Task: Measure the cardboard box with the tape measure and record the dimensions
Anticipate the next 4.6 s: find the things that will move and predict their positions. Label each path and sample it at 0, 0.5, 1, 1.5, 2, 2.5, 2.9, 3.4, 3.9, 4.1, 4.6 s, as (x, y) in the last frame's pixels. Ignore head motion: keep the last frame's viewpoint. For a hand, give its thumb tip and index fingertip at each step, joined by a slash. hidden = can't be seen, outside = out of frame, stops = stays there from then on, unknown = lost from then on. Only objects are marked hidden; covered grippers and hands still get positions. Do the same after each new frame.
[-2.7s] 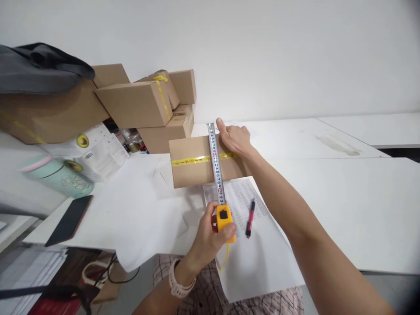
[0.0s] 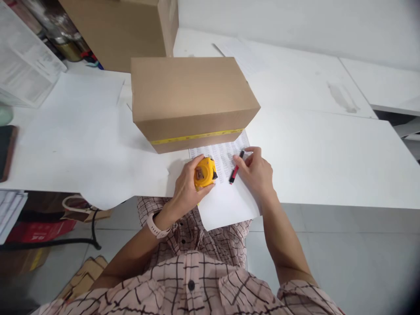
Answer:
yellow tape measure: (205, 173) (197, 164) (200, 161) stops
red and black pen: (236, 167) (263, 176) (255, 177) (259, 181) (261, 182) (261, 182) (262, 180) stops
left hand: (212, 182)/(203, 156) (206, 178)/(223, 172) (210, 180)/(224, 180) stops
right hand: (235, 157)/(243, 153) (255, 165)/(248, 160) (234, 170)/(235, 170) (232, 173)/(240, 181) (233, 173)/(242, 182) (233, 173)/(242, 182) stops

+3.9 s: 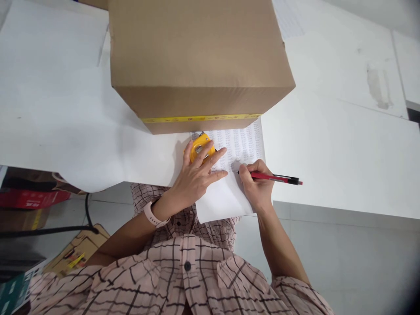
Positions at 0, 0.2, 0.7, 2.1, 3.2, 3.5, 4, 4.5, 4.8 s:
cardboard box with yellow tape stripe: (200, 60) (200, 60) (200, 60) (200, 60) (200, 60) (200, 60) (200, 60) (206, 74) (208, 80)
yellow tape measure: (201, 147) (202, 147) (202, 147) (202, 147) (224, 172) (233, 180) outside outside outside
red and black pen: (270, 177) (270, 176) (272, 177) (273, 175) (311, 196) stops
left hand: (211, 171)/(225, 172) (212, 171)/(225, 171) (211, 170)/(225, 171) (211, 170)/(225, 172) (231, 188)/(220, 134) (241, 206)/(227, 117) unknown
right hand: (241, 165)/(248, 176) (242, 165)/(248, 176) (242, 165)/(249, 176) (244, 163)/(250, 175) (260, 162)/(247, 149) (263, 157)/(238, 147) outside unknown

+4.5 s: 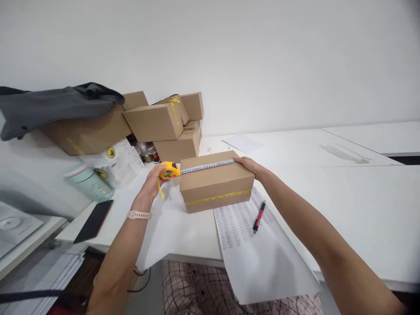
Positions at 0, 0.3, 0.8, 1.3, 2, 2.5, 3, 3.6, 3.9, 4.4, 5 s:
cardboard box with yellow tape stripe: (216, 179) (217, 180) (216, 184) (215, 183) (236, 175) (262, 177) (265, 177) (265, 177) (265, 177) (267, 173) (255, 153)
yellow tape measure: (169, 171) (168, 171) (194, 218) (197, 209) (200, 187) (222, 185) (279, 228) (289, 225) (230, 207) (216, 176) (264, 198)
left hand: (168, 166)/(169, 164) (168, 165)/(172, 167) (194, 218)/(196, 195) (201, 205)/(196, 188) (205, 189)/(196, 169) (228, 192)/(220, 168) (287, 222)/(264, 200) (297, 219)/(285, 204) (242, 213)/(225, 185) (218, 170)/(216, 164) (272, 198)/(262, 180)

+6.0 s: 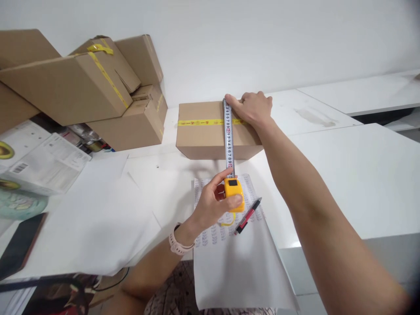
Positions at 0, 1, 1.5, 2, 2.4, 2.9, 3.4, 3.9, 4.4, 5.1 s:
cardboard box with yellow tape stripe: (219, 129) (218, 131) (203, 157) stops
yellow tape measure: (234, 193) (213, 225) (203, 280) (211, 306) (208, 287) (201, 214) (202, 197) stops
red and black pen: (248, 216) (248, 216) (248, 216) (248, 216) (248, 216) (247, 219) (318, 223) (268, 202) (265, 205) (264, 206)
printed paper sheet: (239, 242) (239, 242) (239, 242) (239, 242) (239, 242) (239, 242) (233, 232) (230, 220) stops
left hand: (242, 196)/(233, 170) (221, 244)/(211, 199) (201, 300)/(206, 257) outside/(224, 283) (204, 299)/(214, 260) (198, 230)/(196, 195) (227, 241)/(228, 219) (252, 276)/(242, 223) (249, 264)/(239, 223) (248, 262)/(239, 223)
right hand: (228, 94)/(237, 107) (235, 90)/(238, 107) (267, 161)/(248, 154) (362, 245)/(300, 227) (277, 263)/(272, 259) (261, 215)/(245, 210) (270, 215)/(275, 218) (244, 202)/(247, 204) (241, 204)/(249, 210) (239, 204)/(248, 211)

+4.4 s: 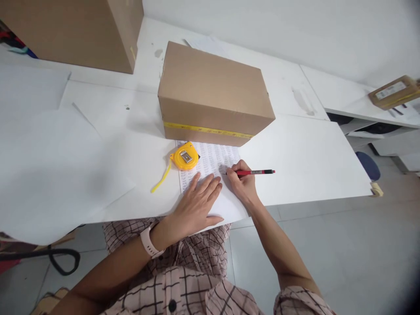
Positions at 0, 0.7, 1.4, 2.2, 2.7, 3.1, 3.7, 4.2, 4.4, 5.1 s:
right hand: (228, 169)/(234, 175) (227, 169)/(234, 176) (227, 169)/(234, 176) (229, 168)/(235, 174) (230, 168)/(236, 174) (230, 168)/(236, 174) (231, 168)/(236, 174) (230, 168)/(236, 174) (230, 168)/(236, 175) (247, 169)/(244, 160)

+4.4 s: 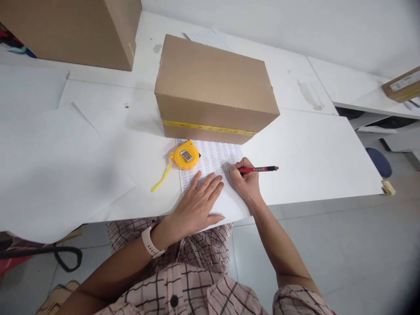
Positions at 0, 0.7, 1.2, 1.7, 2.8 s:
red and black pen: (254, 169) (256, 178) (235, 174) stops
left hand: (225, 215)/(224, 185) (219, 215)/(221, 188) (203, 197)/(200, 201) (193, 188)/(190, 189) (196, 186)/(193, 185)
right hand: (231, 167)/(238, 174) (249, 168)/(246, 159) (252, 171)/(245, 156) (252, 169)/(247, 154) (261, 168)/(257, 155)

